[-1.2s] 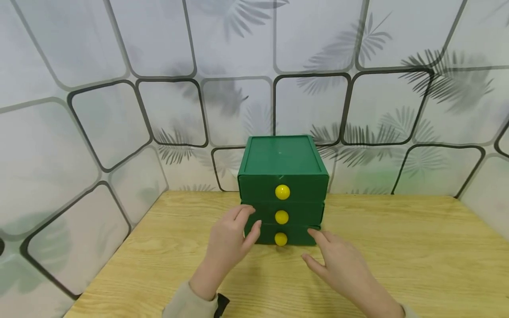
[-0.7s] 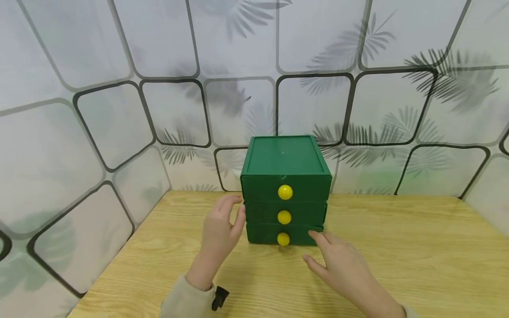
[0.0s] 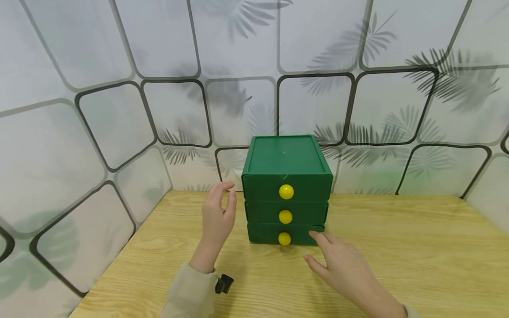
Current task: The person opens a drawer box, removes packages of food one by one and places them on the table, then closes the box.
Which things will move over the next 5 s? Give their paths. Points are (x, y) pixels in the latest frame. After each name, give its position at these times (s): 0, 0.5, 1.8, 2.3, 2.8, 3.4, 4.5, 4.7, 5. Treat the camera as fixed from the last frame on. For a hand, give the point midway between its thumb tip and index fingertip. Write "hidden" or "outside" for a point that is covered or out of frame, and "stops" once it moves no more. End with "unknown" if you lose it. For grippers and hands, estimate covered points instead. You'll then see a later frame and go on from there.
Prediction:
left hand: (235, 188) (234, 180) (238, 167) (243, 168) stops

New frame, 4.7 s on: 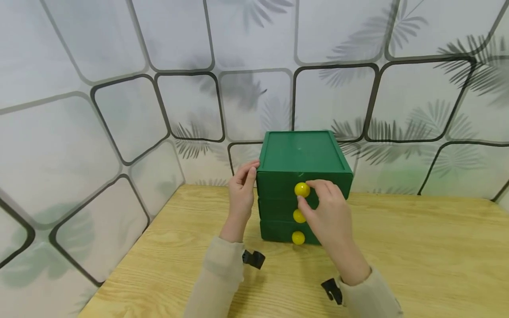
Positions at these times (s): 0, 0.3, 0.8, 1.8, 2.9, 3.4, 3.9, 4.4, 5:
green plastic drawer with yellow knob: (302, 184) (302, 184) (300, 184) (299, 186) (301, 193) (302, 195) (303, 198) stops
right hand: (302, 192) (299, 193) (298, 191) (300, 194) (302, 210) (303, 216) (304, 220) (303, 222) (304, 226)

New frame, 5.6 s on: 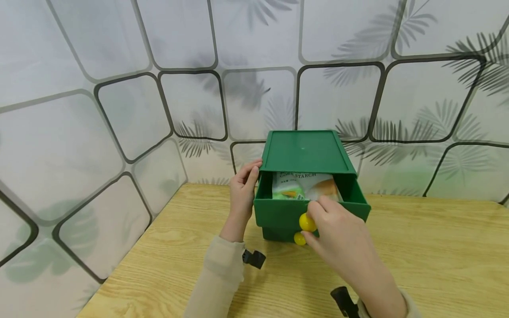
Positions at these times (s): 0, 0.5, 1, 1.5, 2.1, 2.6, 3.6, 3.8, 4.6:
green plastic drawer with yellow knob: (305, 204) (305, 207) (305, 210) (305, 213) (304, 217) (305, 218) (307, 224) stops
right hand: (309, 231) (310, 234) (310, 238) (311, 242) (309, 246) (306, 247) (306, 254) (306, 255) (303, 258)

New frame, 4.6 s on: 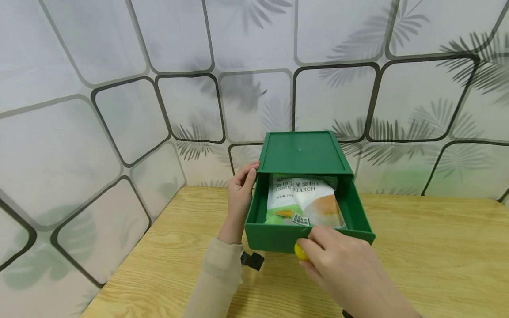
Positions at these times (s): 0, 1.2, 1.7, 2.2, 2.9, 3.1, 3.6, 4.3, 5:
green plastic drawer with yellow knob: (304, 228) (303, 234) (304, 236) (304, 239) (302, 239) stops
white and green corn starch bag: (303, 202) (303, 202) (303, 202) (303, 202) (303, 202) (303, 202) (303, 202) (303, 202) (281, 209)
right hand: (300, 258) (298, 263) (299, 265) (296, 270) (299, 269) (309, 255) (331, 216) (327, 207) (330, 212)

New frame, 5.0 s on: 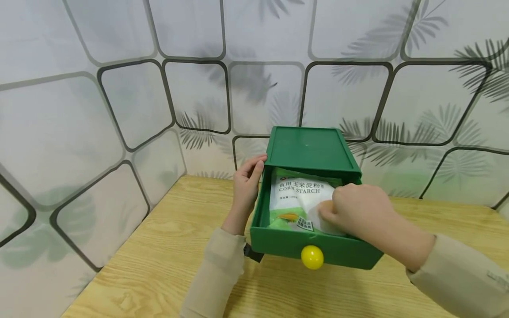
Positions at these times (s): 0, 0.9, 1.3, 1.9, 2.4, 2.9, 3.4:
white and green corn starch bag: (307, 204) (298, 203) (298, 204) (311, 196) (329, 190) (367, 182) (391, 177)
right hand: (338, 209) (313, 213) (312, 208) (319, 186) (335, 179) (373, 168) (394, 161)

